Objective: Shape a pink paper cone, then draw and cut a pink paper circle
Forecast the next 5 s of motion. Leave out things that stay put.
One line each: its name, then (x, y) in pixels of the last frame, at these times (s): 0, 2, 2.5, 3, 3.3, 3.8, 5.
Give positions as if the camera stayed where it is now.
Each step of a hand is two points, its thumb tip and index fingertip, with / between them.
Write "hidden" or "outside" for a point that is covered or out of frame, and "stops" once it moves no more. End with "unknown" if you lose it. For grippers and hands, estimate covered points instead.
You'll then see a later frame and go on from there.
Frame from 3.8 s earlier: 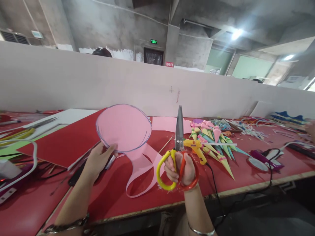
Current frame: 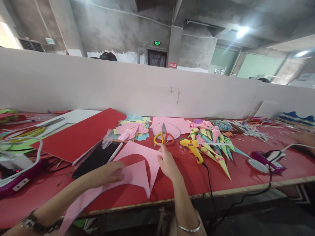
pink paper offcut: (135, 170) (144, 167) (138, 158) (148, 151) (147, 156) (144, 165) (156, 165)
left hand: (125, 173)/(126, 172) (129, 141)/(127, 147) (133, 133)/(137, 132) (147, 154)/(140, 159) (143, 150)/(133, 158) (142, 150)/(135, 160) (134, 141)/(130, 149)
right hand: (160, 156)/(157, 144) (155, 151)/(155, 154) (146, 149)/(146, 148) (156, 146)/(156, 144) (149, 153)/(148, 148) (145, 155)/(146, 156) (161, 146)/(161, 156)

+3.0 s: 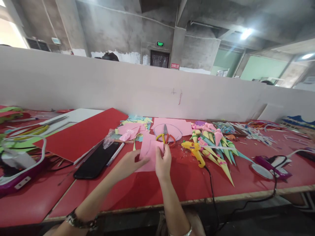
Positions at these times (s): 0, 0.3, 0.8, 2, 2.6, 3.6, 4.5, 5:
pink paper offcut: (149, 152) (148, 157) (145, 166) (158, 168) (145, 160) (142, 170) hidden hidden
small torn pink paper piece: hidden hidden hidden (138, 156) (140, 154) (133, 153) (118, 126) (129, 131)
left hand: (149, 155)/(141, 160) (144, 152)/(134, 159) (144, 151)/(136, 161) (136, 142)/(131, 150) (144, 153)/(137, 161) (135, 141)/(129, 151) (124, 125)/(122, 128) (132, 115)/(131, 114)
right hand: (158, 147)/(158, 145) (151, 155)/(150, 149) (146, 156)/(147, 157) (163, 148)/(163, 158) (147, 150)/(147, 152) (149, 150)/(150, 162) (144, 162)/(144, 162) (142, 168)/(142, 168)

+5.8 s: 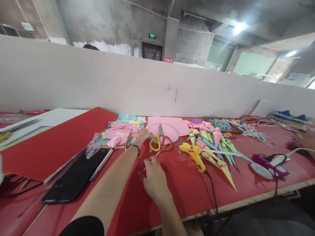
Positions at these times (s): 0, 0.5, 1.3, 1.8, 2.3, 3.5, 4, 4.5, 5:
pink paper circle with blue outline: (163, 133) (163, 133) (148, 128) (113, 140) (121, 186) (158, 210) (153, 207) (151, 207) (144, 204)
scissors with yellow and red handles: (160, 139) (161, 137) (157, 133) (158, 140) (157, 144) stops
thin wooden stick: (157, 155) (157, 155) (157, 155) (157, 155) (157, 155) (157, 155) (145, 167) (142, 154) (141, 153)
left hand: (153, 134)/(150, 132) (155, 135)/(152, 133) (147, 126)/(144, 124) (102, 136)/(101, 141) (96, 185)/(89, 191) (137, 177)/(140, 172) (142, 169)/(142, 160) (139, 158)/(137, 155) outside/(140, 202)
right hand: (142, 172)/(142, 167) (154, 148)/(153, 144) (158, 134)/(159, 133) (151, 148)/(152, 148) (160, 188)/(168, 160) (192, 201)/(189, 206) (187, 215)/(173, 208) (185, 214)/(171, 209) (178, 209)/(167, 207)

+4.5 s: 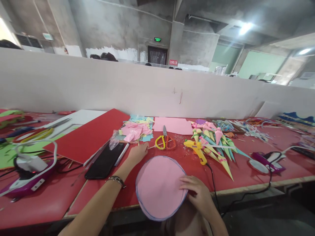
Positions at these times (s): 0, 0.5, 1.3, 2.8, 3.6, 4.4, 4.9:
pink paper circle with blue outline: (161, 187) (157, 182) (157, 178) (156, 176) (153, 174) (154, 171) (150, 174)
left hand: (150, 151)/(148, 149) (142, 221)/(154, 180) (139, 182)/(140, 187) (140, 175)/(143, 169) (168, 215)/(171, 182) (158, 212)/(163, 182) (126, 211)/(136, 186)
right hand: (189, 194)/(178, 190) (183, 188)/(175, 187) (175, 174)/(177, 182) (176, 170)/(176, 172) (176, 169)/(175, 170) (176, 168)/(177, 170) (165, 175)/(162, 167)

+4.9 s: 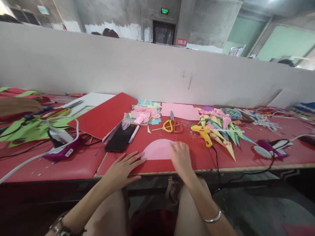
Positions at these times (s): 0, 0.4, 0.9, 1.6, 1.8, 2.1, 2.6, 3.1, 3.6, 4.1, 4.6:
pink paper circle with blue outline: (158, 150) (165, 148) (163, 149) (163, 156) (166, 153) (176, 148) (155, 156) (157, 154) (156, 164) (174, 157) (161, 170)
left hand: (140, 176)/(146, 159) (140, 175)/(145, 157) (138, 173)/(142, 158) (140, 172)/(139, 171) (143, 167)/(140, 171) (150, 156)/(147, 160) (137, 149)/(137, 152) (139, 146)/(139, 149) (158, 149)/(156, 154) (136, 140)/(136, 144) (163, 151)/(157, 158)
right hand: (172, 152)/(169, 145) (148, 172)/(150, 159) (180, 165)/(177, 157) (159, 169)/(156, 155) (150, 167)/(147, 166) (153, 155)/(153, 159) (180, 142)/(179, 147) (172, 145)/(171, 146) (162, 151)/(162, 156) (183, 149)/(186, 156) (168, 150)/(167, 154)

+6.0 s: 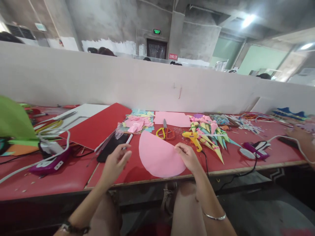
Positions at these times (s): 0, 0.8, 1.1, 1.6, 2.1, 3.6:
pink paper circle with blue outline: (160, 156) (153, 139) (154, 136) (153, 141) (149, 161) (148, 160)
left hand: (130, 152)/(133, 150) (156, 157)/(151, 135) (159, 154)/(155, 130) (151, 144)/(152, 141) unknown
right hand: (175, 148)/(176, 154) (151, 148)/(151, 145) (155, 145)/(154, 146) (158, 143)/(161, 150) (164, 136)/(166, 141) (158, 140)/(164, 147)

